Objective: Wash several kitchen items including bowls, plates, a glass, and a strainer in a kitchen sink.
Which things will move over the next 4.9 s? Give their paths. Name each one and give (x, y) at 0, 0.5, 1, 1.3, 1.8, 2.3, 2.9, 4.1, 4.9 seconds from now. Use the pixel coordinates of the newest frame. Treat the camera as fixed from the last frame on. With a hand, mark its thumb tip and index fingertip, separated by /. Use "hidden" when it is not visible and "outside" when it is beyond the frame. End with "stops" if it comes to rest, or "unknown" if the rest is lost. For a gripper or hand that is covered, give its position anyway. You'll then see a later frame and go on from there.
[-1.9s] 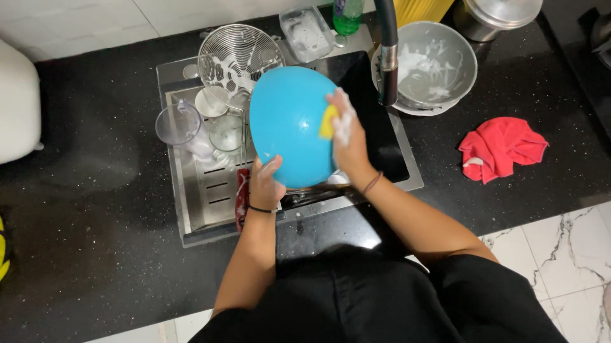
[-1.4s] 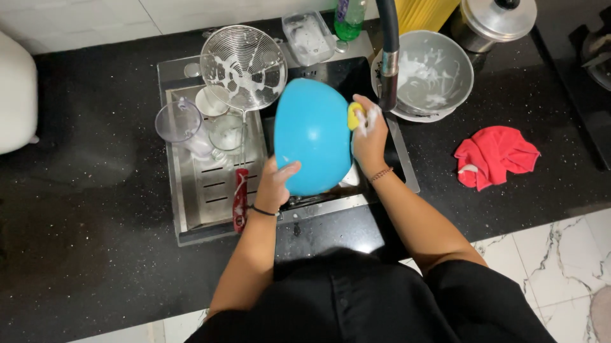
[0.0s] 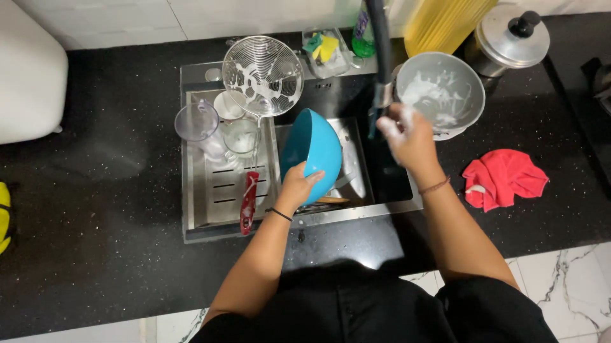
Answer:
blue plastic bowl: (312, 154) (314, 151) (309, 145) (309, 146) (310, 148) (310, 149) (311, 150) (340, 187) (345, 182)
black flexible faucet spout: (383, 81) (333, 108) stops
left hand: (323, 173)/(322, 164) (328, 176)/(323, 168) (324, 171)/(313, 161) (324, 173)/(314, 163) (326, 175)/(317, 165) (327, 175)/(324, 169) (328, 174)/(324, 167) (338, 178)/(341, 174) (330, 177)/(335, 175)
right hand: (381, 122)/(389, 109) outside outside outside (345, 53)/(341, 52) (328, 49)/(321, 50) (331, 43)/(323, 46) (337, 154)/(332, 140) (341, 161)/(337, 139)

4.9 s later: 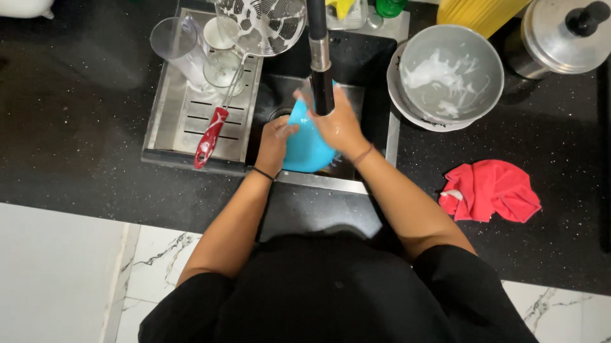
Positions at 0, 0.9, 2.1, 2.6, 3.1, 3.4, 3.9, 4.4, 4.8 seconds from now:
blue plastic bowl: (309, 136) (319, 120) (309, 127) (310, 124) (317, 121) (312, 112) (328, 113) (322, 104) (312, 111)
left hand: (296, 127)/(303, 127) (290, 129)/(294, 131) (280, 106)/(277, 124) (277, 105)/(275, 125) (277, 102)/(275, 123) (267, 97)/(272, 116) (305, 103)/(302, 113) (343, 135)/(343, 138) (348, 108)/(352, 110)
right hand: (308, 111)/(311, 86) (338, 66)/(325, 57) (319, 111)/(329, 80) (313, 126)/(315, 99) (353, 109)/(360, 103) (365, 111)/(354, 108) (369, 108)/(349, 111) (349, 131)/(372, 115) (345, 137)/(354, 115)

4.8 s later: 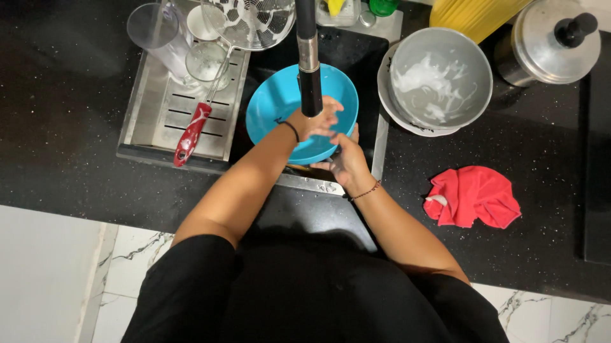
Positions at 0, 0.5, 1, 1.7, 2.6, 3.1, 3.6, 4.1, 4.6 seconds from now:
blue plastic bowl: (300, 112) (303, 111) (310, 95) (316, 100) (287, 84) (278, 86) (301, 125) (309, 129) (347, 95)
left hand: (336, 109)/(341, 111) (325, 94)/(332, 86) (280, 117)/(248, 93) (269, 121)/(261, 111) (247, 120)/(219, 88) (236, 118)/(204, 76) (249, 120)/(240, 83) (250, 134)/(259, 123) (298, 127)/(300, 133)
right hand: (332, 140)/(343, 117) (334, 140)/(350, 116) (342, 139)/(360, 111) (345, 147)/(345, 131) (288, 180)/(283, 150) (312, 160)/(302, 150) (337, 178)/(339, 173) (326, 163)/(326, 152) (356, 156)/(340, 154)

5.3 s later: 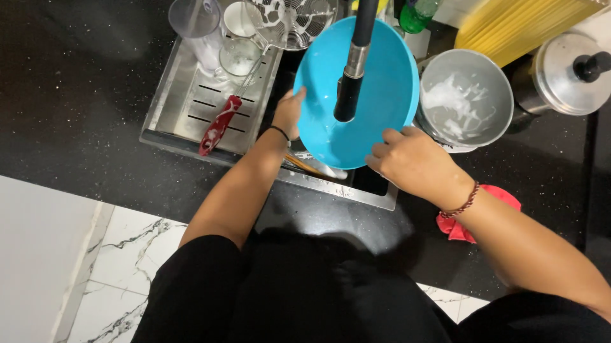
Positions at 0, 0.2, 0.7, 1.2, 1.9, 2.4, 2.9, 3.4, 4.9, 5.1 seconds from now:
blue plastic bowl: (357, 93) (354, 87) (350, 73) (335, 72) (323, 90) (334, 130) (340, 151) (339, 149) (338, 130) (338, 136)
left hand: (303, 88)/(309, 87) (295, 79)/(302, 75) (281, 72)/(288, 64) (276, 77)/(270, 60) (282, 93)/(295, 58) (290, 96)/(299, 88) (308, 98)/(312, 111) (317, 117)/(316, 121) (301, 108)/(291, 124) (316, 118)/(308, 125)
right hand: (386, 166)/(386, 164) (390, 161)/(389, 159) (389, 136)/(391, 135) (318, 153)/(319, 123) (331, 165)/(322, 154) (362, 180)/(357, 171) (380, 144)/(376, 138) (368, 126)/(370, 129) (376, 79)/(356, 86) (368, 86)/(364, 103)

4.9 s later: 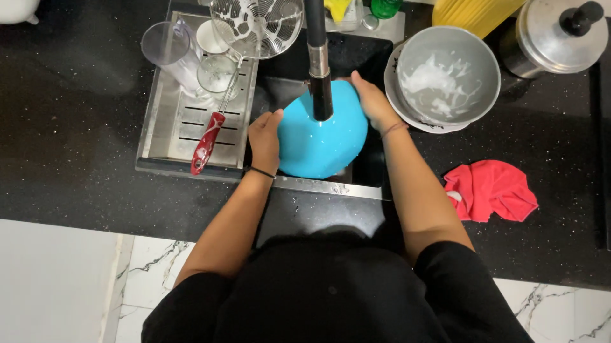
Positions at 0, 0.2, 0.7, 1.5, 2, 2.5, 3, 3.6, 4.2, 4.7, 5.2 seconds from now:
blue plastic bowl: (322, 131) (322, 136) (316, 135) (318, 138) (322, 132) (310, 142) (322, 135) (317, 138) (312, 110) (306, 111) (325, 128)
left hand: (280, 113)/(273, 131) (295, 123)/(289, 130) (291, 119)/(290, 125) (282, 118)/(277, 130) (297, 121)/(297, 119) (290, 121)/(282, 135) (288, 119)/(276, 135) (308, 126)/(301, 130) (264, 105)/(273, 120) (258, 107)/(273, 115) (311, 125)/(307, 131)
right hand: (352, 74)/(335, 83) (346, 82)/(345, 99) (295, 120)/(298, 92) (356, 90)/(350, 99) (297, 132)/(292, 111) (325, 118)/(321, 89) (357, 84)/(359, 94) (312, 107)/(316, 99) (366, 80)/(357, 71) (343, 92)/(352, 72) (367, 116)/(350, 117)

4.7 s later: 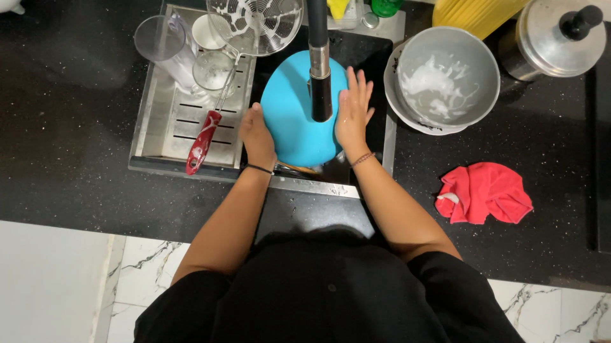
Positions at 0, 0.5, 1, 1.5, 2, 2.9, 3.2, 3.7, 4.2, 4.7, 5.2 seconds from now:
blue plastic bowl: (304, 111) (322, 128) (315, 117) (322, 112) (324, 118) (308, 149) (310, 136) (310, 121) (314, 116) (313, 113) (303, 132)
left hand: (255, 106)/(270, 114) (309, 124)/(305, 130) (328, 155)/(315, 156) (313, 144)/(311, 146) (274, 107)/(270, 95) (297, 106)/(280, 123) (302, 105)/(301, 87) (338, 115)/(343, 95) (265, 79)/(272, 76) (257, 86)/(270, 94) (264, 103)/(278, 112)
right hand: (341, 91)/(350, 71) (365, 116)/(348, 117) (350, 133)/(355, 121) (349, 149)/(373, 115) (359, 151)/(371, 122) (326, 151)/(339, 140) (341, 118)/(340, 130) (368, 112)/(350, 115) (372, 114)/(353, 115) (366, 111)/(354, 111) (315, 146)/(326, 142)

